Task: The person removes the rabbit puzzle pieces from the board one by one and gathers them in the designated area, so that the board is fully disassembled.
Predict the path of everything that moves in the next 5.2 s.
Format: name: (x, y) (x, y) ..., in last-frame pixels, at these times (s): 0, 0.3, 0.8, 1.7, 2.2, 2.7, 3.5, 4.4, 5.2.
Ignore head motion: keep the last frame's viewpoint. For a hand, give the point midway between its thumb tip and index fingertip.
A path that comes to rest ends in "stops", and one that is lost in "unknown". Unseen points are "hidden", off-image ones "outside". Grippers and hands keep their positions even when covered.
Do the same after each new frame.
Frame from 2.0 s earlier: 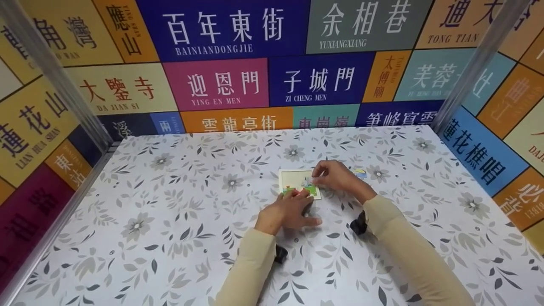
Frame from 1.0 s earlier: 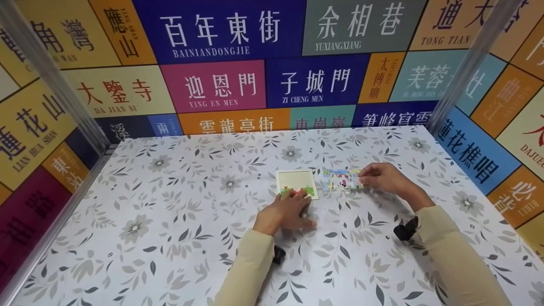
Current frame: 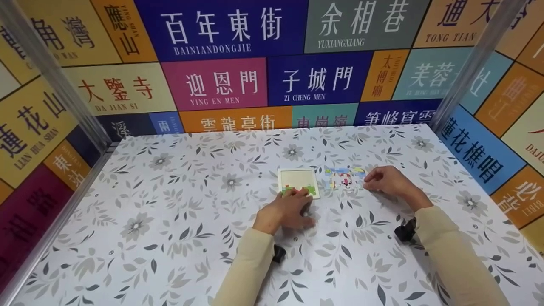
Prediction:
green puzzle piece with red edge: (287, 190) (287, 190) (287, 190) (287, 190) (287, 190) (287, 190) (287, 191) (331, 194) (335, 199)
right hand: (369, 180) (370, 179) (361, 173) (305, 171) (299, 177) (295, 179) (291, 180) (335, 180) (341, 193)

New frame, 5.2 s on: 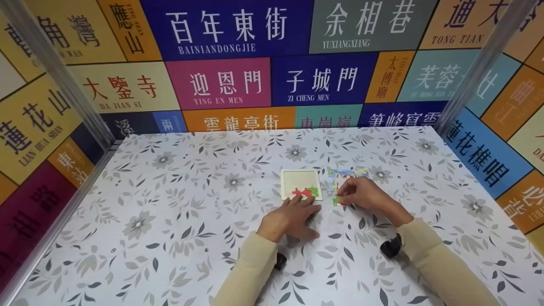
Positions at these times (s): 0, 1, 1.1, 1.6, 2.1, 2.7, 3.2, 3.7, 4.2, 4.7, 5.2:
red puzzle piece: (302, 193) (302, 193) (302, 193) (300, 192) (298, 192) (335, 187) (353, 200) stops
right hand: (344, 195) (310, 179) (307, 181) (309, 185) (308, 184) (344, 180) (363, 191) (360, 189) (337, 184) (320, 184) (316, 186)

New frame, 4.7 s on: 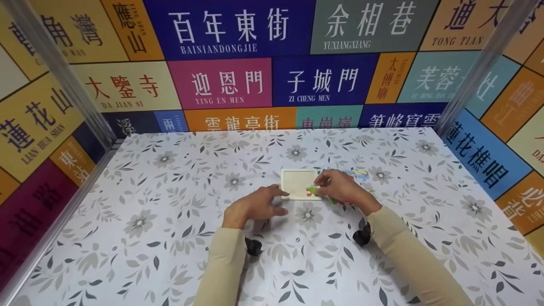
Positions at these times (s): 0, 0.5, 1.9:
green corner puzzle piece: (312, 190) (310, 191) (370, 198)
right hand: (320, 184) (317, 186) (375, 187)

